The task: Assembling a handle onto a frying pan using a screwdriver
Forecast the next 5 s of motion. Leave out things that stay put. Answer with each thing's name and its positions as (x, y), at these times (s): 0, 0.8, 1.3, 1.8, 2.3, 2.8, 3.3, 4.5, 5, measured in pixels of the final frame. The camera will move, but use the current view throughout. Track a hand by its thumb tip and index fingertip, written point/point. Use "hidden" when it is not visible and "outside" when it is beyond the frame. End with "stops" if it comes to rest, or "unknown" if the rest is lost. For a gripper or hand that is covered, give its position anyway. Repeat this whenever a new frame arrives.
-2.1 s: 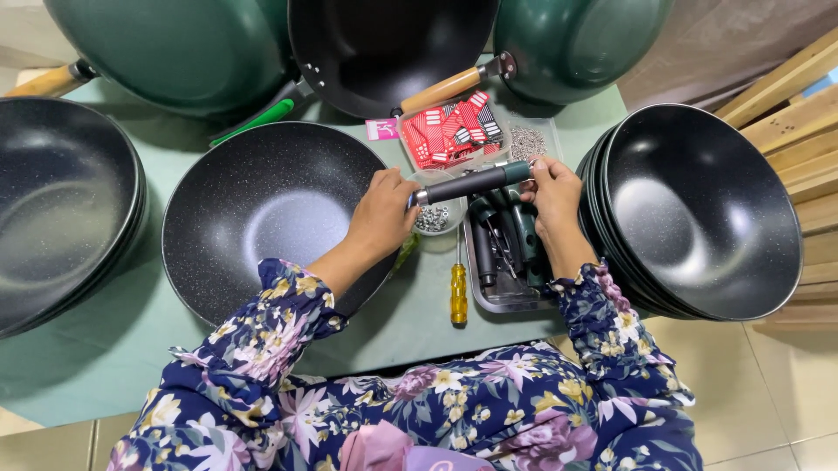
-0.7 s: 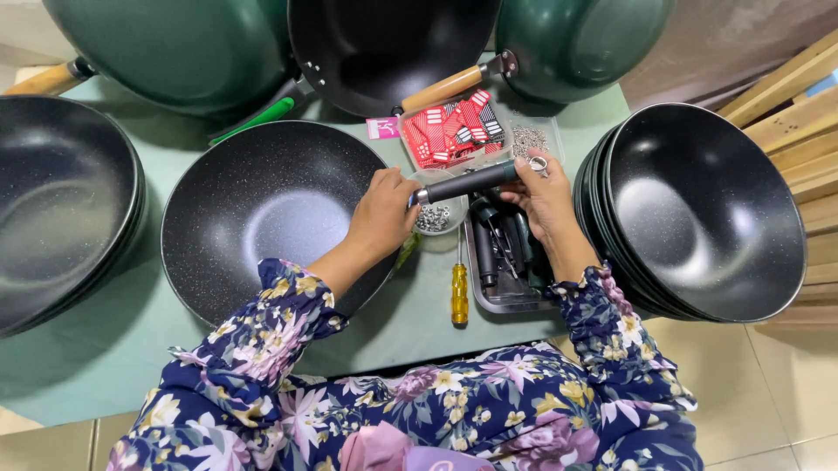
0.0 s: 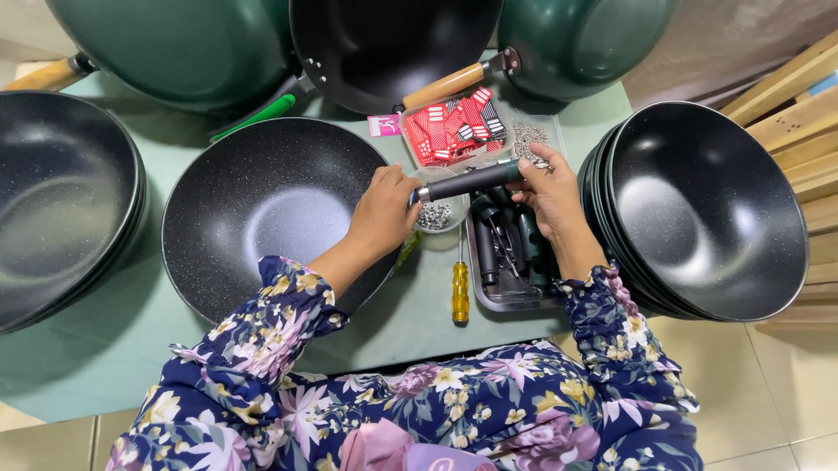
right hand: (521, 162)/(532, 145) (521, 162)/(533, 144) (517, 163)/(531, 144) (521, 165)/(532, 146) (521, 169)/(533, 144) (523, 167)/(532, 144) (519, 167)/(530, 146) (517, 170)/(516, 155) (521, 168)/(520, 157)

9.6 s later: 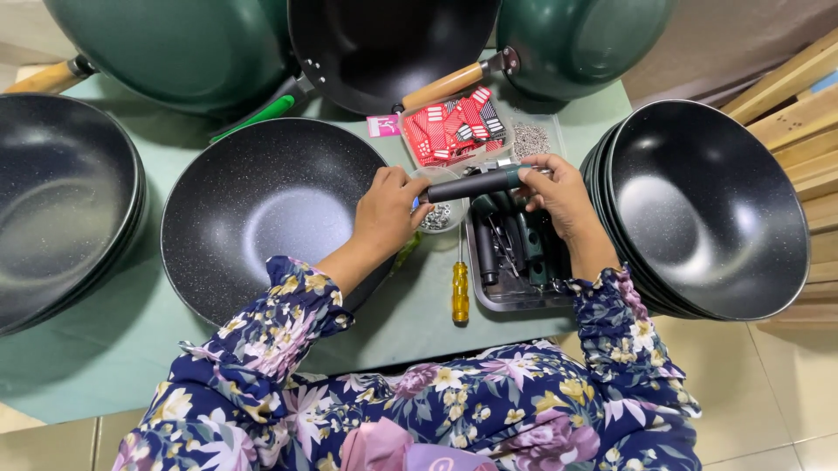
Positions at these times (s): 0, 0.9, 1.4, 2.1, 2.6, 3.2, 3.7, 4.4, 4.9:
right hand: (517, 171)/(522, 162) (512, 187)/(510, 159) (513, 190)/(514, 163) (513, 193)/(520, 164) (516, 195)/(522, 164) (513, 191)/(521, 164) (514, 196)/(523, 165) (512, 190)/(524, 161) (521, 175)/(527, 165)

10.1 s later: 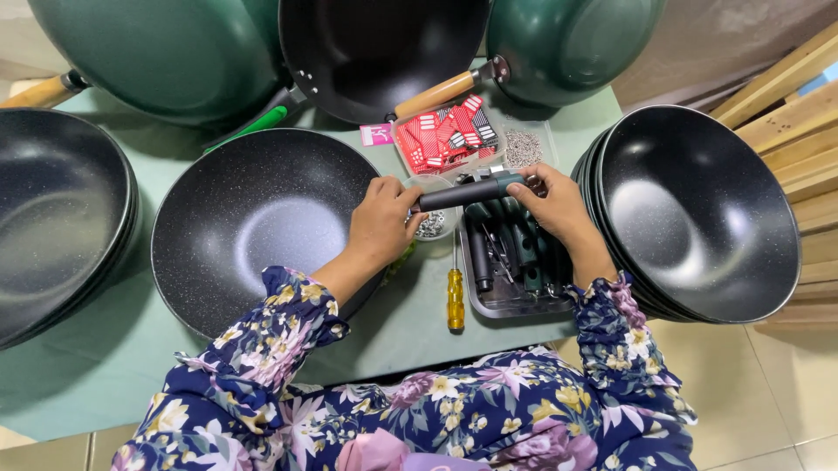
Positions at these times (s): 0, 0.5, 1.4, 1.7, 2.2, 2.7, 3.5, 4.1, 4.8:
right hand: (510, 187)/(519, 177) (506, 190)/(516, 172) (505, 198)/(515, 172) (503, 205)/(515, 172) (507, 187)/(520, 170) (510, 186)/(517, 170) (503, 195)/(508, 171) stops

